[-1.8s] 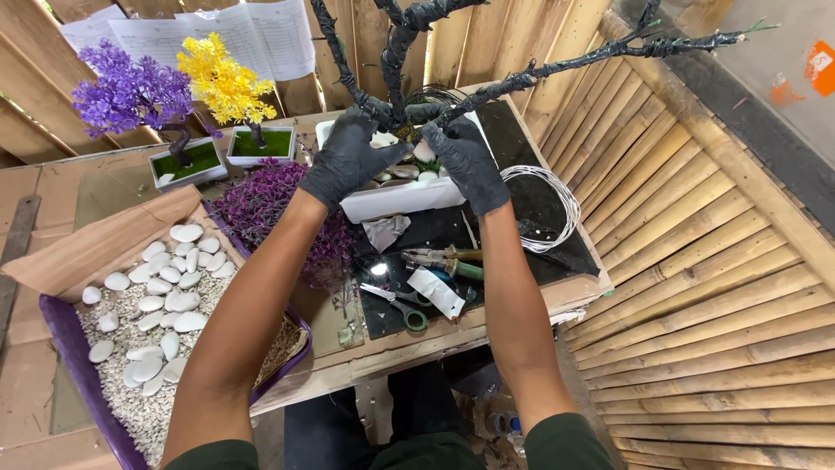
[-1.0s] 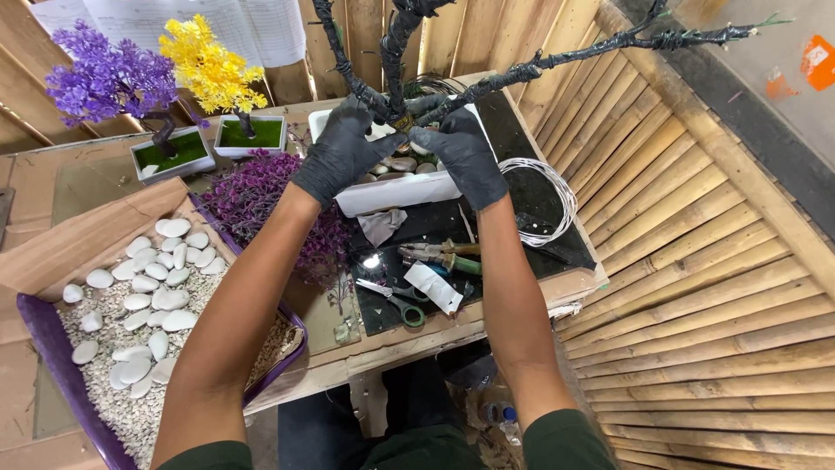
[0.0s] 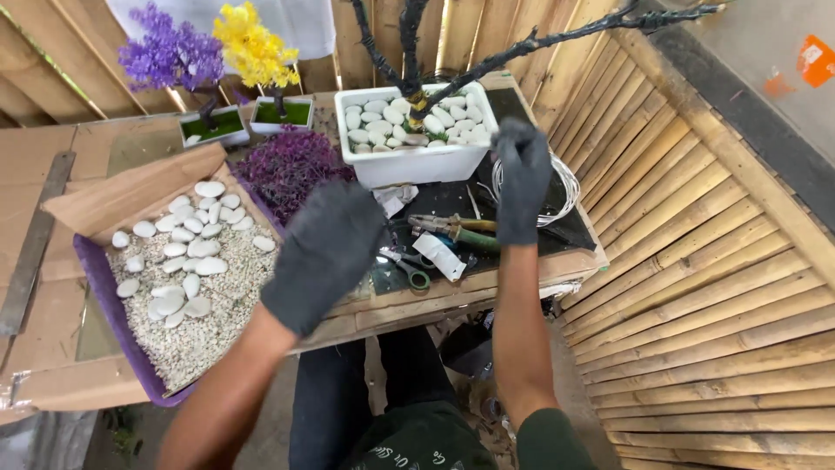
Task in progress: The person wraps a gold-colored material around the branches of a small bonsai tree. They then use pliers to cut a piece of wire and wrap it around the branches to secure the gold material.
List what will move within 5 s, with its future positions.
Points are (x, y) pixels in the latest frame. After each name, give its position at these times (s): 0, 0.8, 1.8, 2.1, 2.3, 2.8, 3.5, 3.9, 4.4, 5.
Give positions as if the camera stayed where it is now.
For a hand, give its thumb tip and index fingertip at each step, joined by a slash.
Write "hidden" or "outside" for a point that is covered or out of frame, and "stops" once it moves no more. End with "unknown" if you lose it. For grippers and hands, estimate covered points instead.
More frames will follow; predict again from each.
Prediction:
gold foil strip with white backing: (440, 256) (438, 263) (481, 172) (477, 103) (481, 88) (452, 93) (466, 77) (471, 77) (476, 115) (504, 149)
left hand: (380, 237)/(367, 225) (428, 283)/(425, 237) (419, 132)/(417, 136) (433, 145)/(439, 131) (449, 130)/(452, 103) (432, 136)/(435, 115) (450, 116)/(449, 78) (471, 89)/(466, 62) (459, 72)/(461, 37) (485, 77)/(479, 59)
right hand: (500, 134)/(504, 134) (458, 272)/(455, 260) (504, 181)/(513, 181) (495, 120)/(502, 125) (499, 109)/(508, 114) (471, 107)/(480, 117) (479, 95)/(485, 107) (481, 95)/(484, 104) (484, 123)/(486, 118) (513, 169)/(516, 161)

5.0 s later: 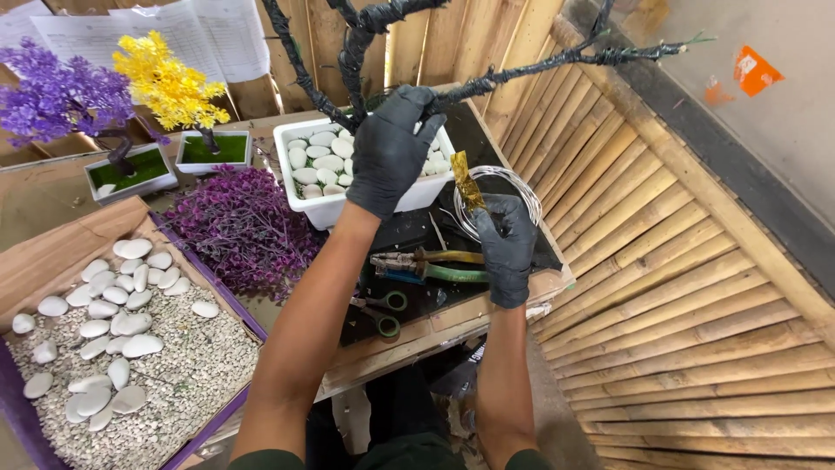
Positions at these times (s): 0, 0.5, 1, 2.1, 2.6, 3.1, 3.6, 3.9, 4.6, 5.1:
gold foil strip with white backing: (466, 181) (467, 171) (467, 175) (435, 117) (437, 107) (442, 121) (437, 103) (436, 103) (438, 104) (443, 114)
left hand: (441, 114)/(433, 96) (446, 103)/(444, 82) (443, 91)/(448, 80) (430, 130)/(421, 97) (435, 108)/(430, 88) (433, 108)/(431, 91) (432, 102)/(435, 90) (428, 107)/(431, 91) (429, 101)/(430, 96) (429, 102)/(429, 98)
right hand: (479, 210)/(482, 202) (482, 194)/(487, 192) (480, 201)/(485, 197) (443, 133)/(449, 134) (449, 107)/(456, 108) (455, 131)/(463, 126) (455, 104)/(464, 97) (452, 78)/(445, 74) (446, 83)/(444, 79) (490, 142)/(469, 100)

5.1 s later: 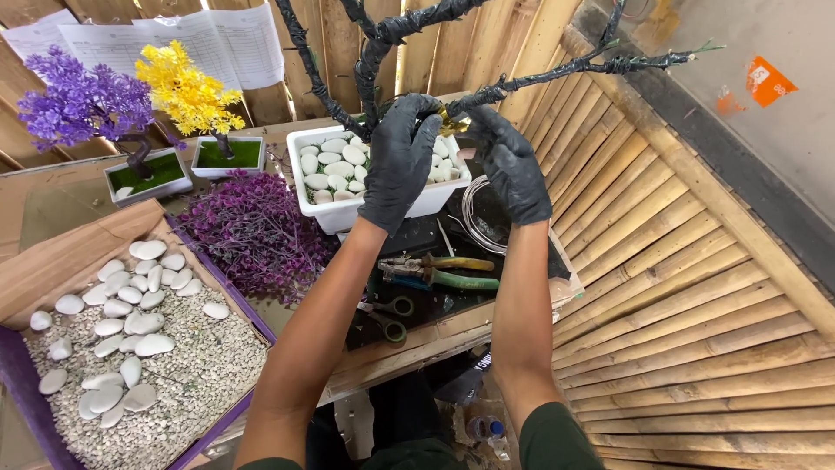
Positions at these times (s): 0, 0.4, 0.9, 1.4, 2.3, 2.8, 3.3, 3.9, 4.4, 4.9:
gold foil strip with white backing: (451, 123) (453, 132) (454, 131) (453, 126) (442, 111) (439, 103) (440, 110) (444, 111) (440, 111) (435, 111)
left hand: (438, 110)/(438, 107) (439, 111)/(440, 107) (438, 110)/(438, 107) (437, 111)/(438, 106) (435, 109)/(438, 105) (435, 108)/(426, 91) (437, 113)/(433, 97) (437, 121)/(435, 114) (433, 119)/(429, 108) (425, 121)/(417, 90)
right hand: (497, 150)/(478, 108) (443, 155)/(446, 131) (460, 151)/(461, 149) (506, 129)/(530, 100) (435, 94)/(438, 85) (438, 89)/(441, 73) (437, 90)/(448, 82) (436, 127)/(440, 121) (431, 116)/(436, 112) (432, 114)/(441, 110)

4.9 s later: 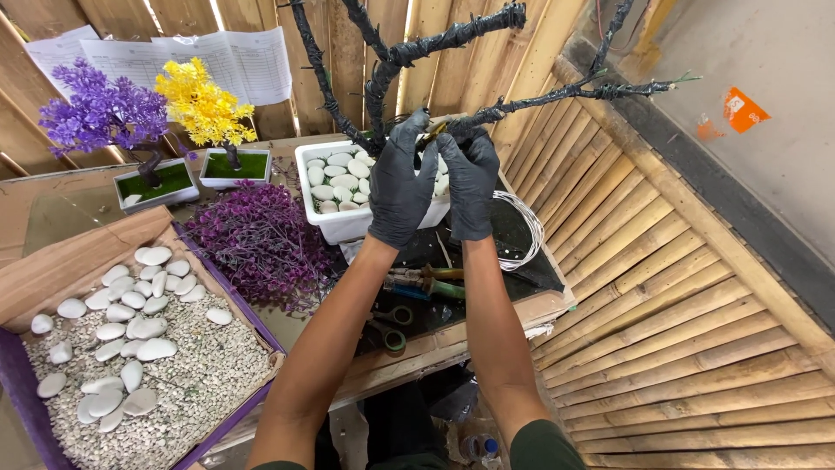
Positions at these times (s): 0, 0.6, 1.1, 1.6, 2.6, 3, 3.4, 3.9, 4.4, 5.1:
gold foil strip with white backing: (440, 128) (441, 128) (443, 136) (447, 238) (379, 289) (368, 288) (356, 293) stops
coil of silver wire: (502, 231) (502, 231) (502, 231) (502, 231) (503, 232) (502, 228) (506, 217) (504, 214) (557, 228) (382, 301)
left hand: (430, 137)/(424, 108) (436, 135)/(437, 118) (430, 137)/(427, 115) (438, 233)/(439, 202) (357, 299)/(354, 283) (344, 287)/(323, 261) (347, 298)/(329, 271) (453, 305)/(456, 283) (427, 305)/(418, 275) (335, 307)/(343, 306)
right hand: (436, 131)/(444, 128) (434, 133)/(443, 114) (445, 146)/(455, 139) (457, 242)/(459, 228) (513, 254)/(513, 242) (495, 264)/(496, 253) (515, 245)/(519, 236) (512, 234)/(522, 230) (626, 272)/(603, 268) (442, 290)/(448, 275)

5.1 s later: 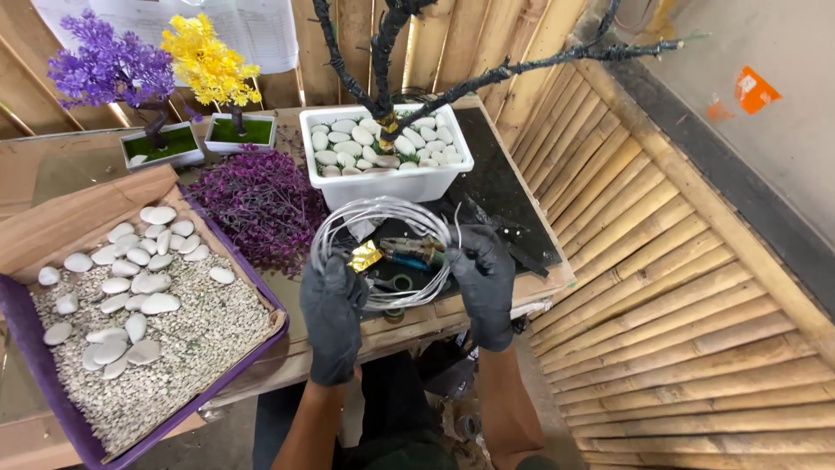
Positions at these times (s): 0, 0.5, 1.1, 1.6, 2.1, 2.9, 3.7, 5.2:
coil of silver wire: (382, 253) (334, 227) (286, 221) (320, 226) (368, 241) (350, 260) (354, 237) (353, 228)
pliers with green and yellow handles: (420, 249) (420, 249) (420, 249) (420, 249) (420, 249) (420, 249) (439, 245) (451, 254)
left hand: (336, 260)/(344, 259) (302, 263)/(310, 264) (263, 257)/(262, 255) (301, 263)/(306, 251) (355, 340)/(361, 353) (396, 302)/(388, 262) (398, 269)/(394, 247) (376, 284)/(388, 258)
right hand: (442, 246)/(449, 231) (467, 215)/(460, 213) (401, 247)/(395, 228) (414, 268)/(384, 278) (452, 256)/(426, 273) (416, 252)/(408, 244) (450, 262)/(456, 249) (448, 292)/(451, 275)

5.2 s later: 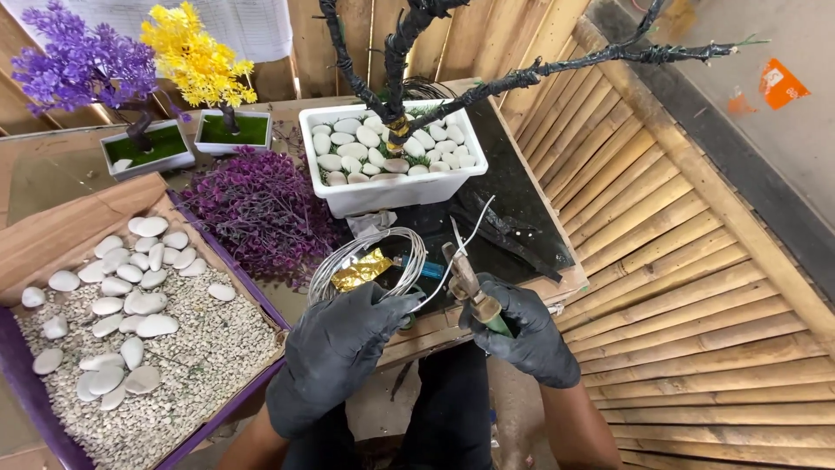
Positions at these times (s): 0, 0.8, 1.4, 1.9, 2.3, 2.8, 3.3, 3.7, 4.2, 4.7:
coil of silver wire: (368, 275) (387, 265) (394, 261) (394, 261) (388, 267) (381, 262) (376, 260) (376, 261) (369, 268) (391, 261)
pliers with green and yellow handles: (472, 291) (492, 304) (502, 299) (506, 297) (504, 297) (494, 293) (487, 291) (478, 286) (466, 263) (473, 260)
left hand: (392, 329)/(405, 301) (407, 322)/(428, 298) (417, 315)/(444, 291) (413, 320)/(439, 299) (411, 323)/(438, 302) (402, 313)/(432, 291) (403, 314)/(429, 290) (392, 307)/(426, 288) (401, 304)/(421, 278) (430, 312)/(441, 288)
right hand: (469, 332)/(473, 314) (490, 328)/(496, 319) (495, 318)/(505, 316) (499, 318)/(510, 314) (500, 318)/(513, 317) (484, 308)/(504, 284) (477, 307)/(479, 258) (471, 303)/(469, 265) (464, 286)/(455, 256) (462, 286)/(457, 258)

